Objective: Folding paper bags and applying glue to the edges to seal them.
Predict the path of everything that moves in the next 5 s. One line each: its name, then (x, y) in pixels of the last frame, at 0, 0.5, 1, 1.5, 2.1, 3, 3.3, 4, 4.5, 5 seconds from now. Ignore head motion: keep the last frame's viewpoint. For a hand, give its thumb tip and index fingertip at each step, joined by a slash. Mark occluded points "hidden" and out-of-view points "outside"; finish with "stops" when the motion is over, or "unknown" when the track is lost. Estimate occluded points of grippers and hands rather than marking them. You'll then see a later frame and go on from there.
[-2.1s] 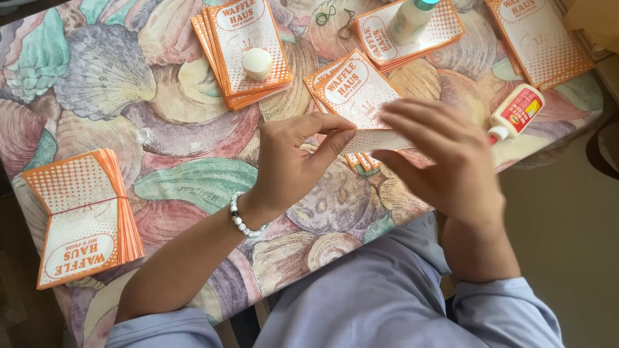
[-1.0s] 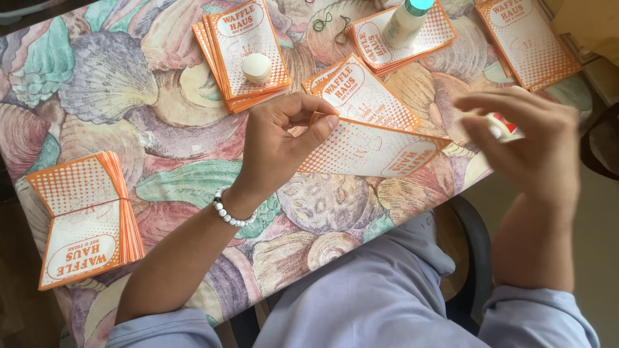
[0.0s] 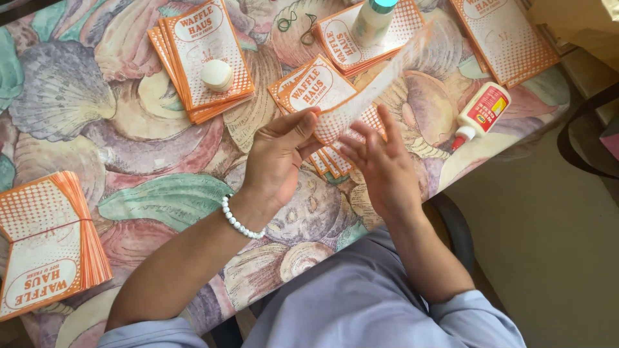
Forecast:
orange and white Waffle Haus paper bag: (372, 89) (415, 105) (420, 55) (479, 20) (464, 63) stops
orange and white Waffle Haus paper bag: (327, 95) (327, 95) (327, 95) (327, 95) (328, 117) (325, 154) (327, 151) (320, 153) stops
white glue bottle with red label and nozzle: (483, 111) (483, 111) (483, 111) (483, 111) (483, 111) (483, 111) (483, 111) (533, 156) (370, 215) (383, 213)
left hand: (311, 118)/(312, 108) (312, 119)/(316, 112) (310, 117)/(337, 104) (329, 182)/(330, 153) (333, 190)/(329, 153) (317, 181)/(333, 156) (303, 176)/(337, 162) (318, 213)/(342, 170) (323, 216)/(345, 169) (323, 215)/(344, 169)
right hand: (372, 139)/(379, 109) (455, 133)/(437, 90) (438, 89)/(473, 52) (479, 32)/(488, 11) (376, 128)/(378, 100) (378, 160)/(372, 135) (471, 116)/(534, 108) (547, 156)/(550, 126) (342, 212)/(352, 207) (358, 205)/(370, 200)

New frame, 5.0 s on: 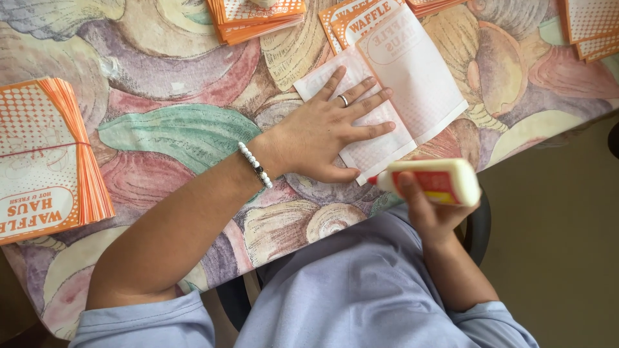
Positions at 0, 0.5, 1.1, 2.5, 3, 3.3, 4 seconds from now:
orange and white Waffle Haus paper bag: (385, 95) (380, 92) (382, 92) (429, 88) (445, 87) (443, 92) (436, 90)
white glue bottle with red label and nozzle: (430, 182) (431, 182) (444, 171) (579, 147) (466, 183) (455, 182) (446, 182)
left hand: (361, 176)/(393, 127) (361, 177)/(394, 126) (360, 175)/(394, 125) (419, 160)/(423, 113) (398, 171)/(417, 142) (387, 171)/(419, 144) (391, 170)/(416, 144)
right hand: (405, 169)/(417, 165) (408, 168)/(420, 165) (426, 155)/(440, 175) (586, 138)/(560, 137) (443, 169)/(456, 164) (429, 169)/(443, 165) (420, 171)/(432, 166)

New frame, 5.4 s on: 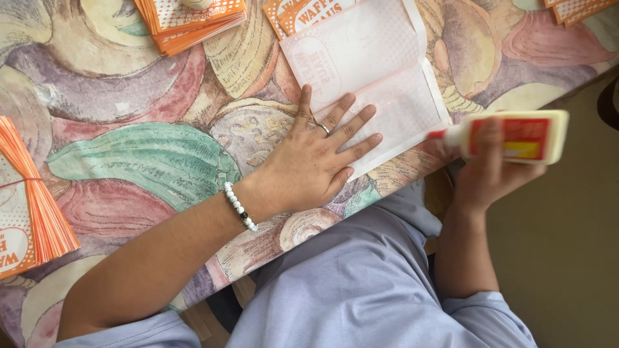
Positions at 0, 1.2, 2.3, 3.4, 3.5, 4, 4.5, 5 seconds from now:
orange and white Waffle Haus paper bag: (366, 85) (367, 88) (382, 185) (367, 133) (369, 135) (366, 149) (366, 112) (365, 117)
white glue bottle with red label and nozzle: (508, 136) (536, 57) (528, 54) stops
left hand: (355, 169)/(383, 137) (349, 172)/(375, 140) (344, 101)/(344, 82) (341, 103)/(342, 81) (345, 111)/(348, 94) (348, 129)/(347, 117) (296, 80)/(303, 67) (326, 89)/(324, 78)
right hand: (500, 117)/(503, 121) (517, 43)/(527, 51) (433, 123)/(404, 145) (391, 118)/(455, 23) (390, 128)/(462, 26) (368, 136)/(402, 91) (358, 148)/(395, 60) (409, 145)/(440, 50)

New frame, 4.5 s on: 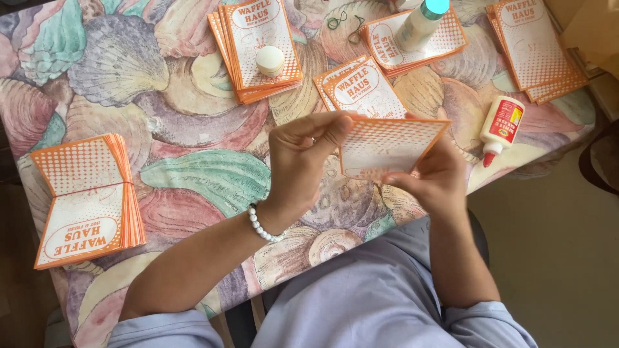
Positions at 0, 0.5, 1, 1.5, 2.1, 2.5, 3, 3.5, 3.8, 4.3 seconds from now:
orange and white Waffle Haus paper bag: (389, 147) (389, 151) (399, 152) (404, 151) (396, 149) (381, 150) (403, 144) (394, 133) (419, 82) (521, 36)
left hand: (347, 120)/(352, 112) (362, 130)/(360, 123) (356, 128)/(354, 120) (352, 127)/(351, 121) (357, 131)/(355, 127) (367, 142)/(367, 138) (351, 123)/(348, 120) (341, 121)/(338, 116) (339, 97)/(336, 90) (380, 139)/(381, 127)
right hand: (381, 177)/(409, 116) (419, 177)/(440, 112) (436, 148)/(477, 107) (447, 144)/(485, 108) (443, 138)/(454, 125) (371, 141)/(381, 140) (531, 112)/(522, 112) (467, 127)/(471, 131) (428, 171)/(446, 123) (531, 64)/(538, 32)

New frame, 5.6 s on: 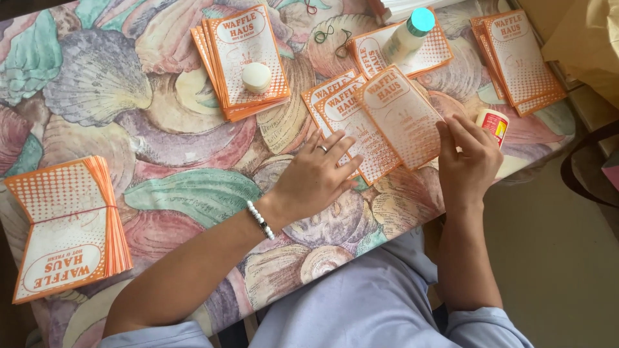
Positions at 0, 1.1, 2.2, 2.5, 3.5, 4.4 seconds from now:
orange and white Waffle Haus paper bag: (401, 118) (383, 142) (387, 143) (382, 139) stops
white glue bottle with red label and nozzle: (491, 128) (491, 128) (434, 200) (417, 208) (419, 215) (434, 199)
left hand: (361, 183)/(363, 158) (354, 182)/(383, 157) (366, 204)/(398, 172) (370, 208)/(398, 171) (370, 206)/(397, 170) (367, 204)/(396, 170)
right hand: (441, 123)/(444, 115) (484, 126)/(533, 112) (405, 190)/(416, 191) (388, 200)/(410, 203) (398, 209)/(451, 220) (417, 183)/(426, 198)

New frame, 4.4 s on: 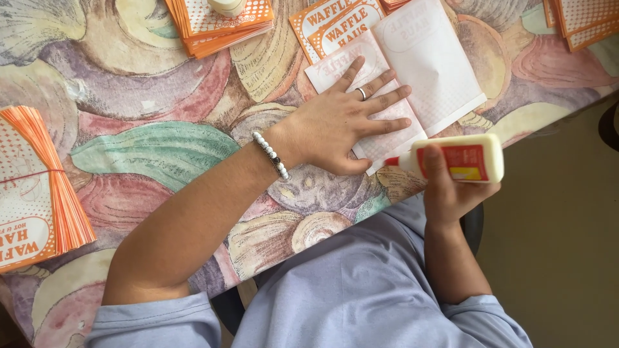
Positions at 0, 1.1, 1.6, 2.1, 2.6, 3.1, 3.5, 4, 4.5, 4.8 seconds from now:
white glue bottle with red label and nozzle: (453, 159) (462, 161) (488, 146) (503, 138) (537, 138) (558, 151) (454, 178) (457, 174) stops
left hand: (370, 165)/(408, 123) (370, 162)/(410, 123) (370, 165)/(412, 123) (368, 168)/(412, 119) (390, 158)/(408, 119) (411, 129)/(429, 107) (382, 164)/(406, 137) (371, 171)/(405, 139) stops
right hand: (433, 140)/(442, 158) (442, 139)/(455, 156) (474, 124)/(477, 142) (492, 116)/(493, 130) (535, 118)/(540, 130) (547, 135)/(544, 142) (429, 166)/(442, 164) (433, 159)/(446, 163) stops

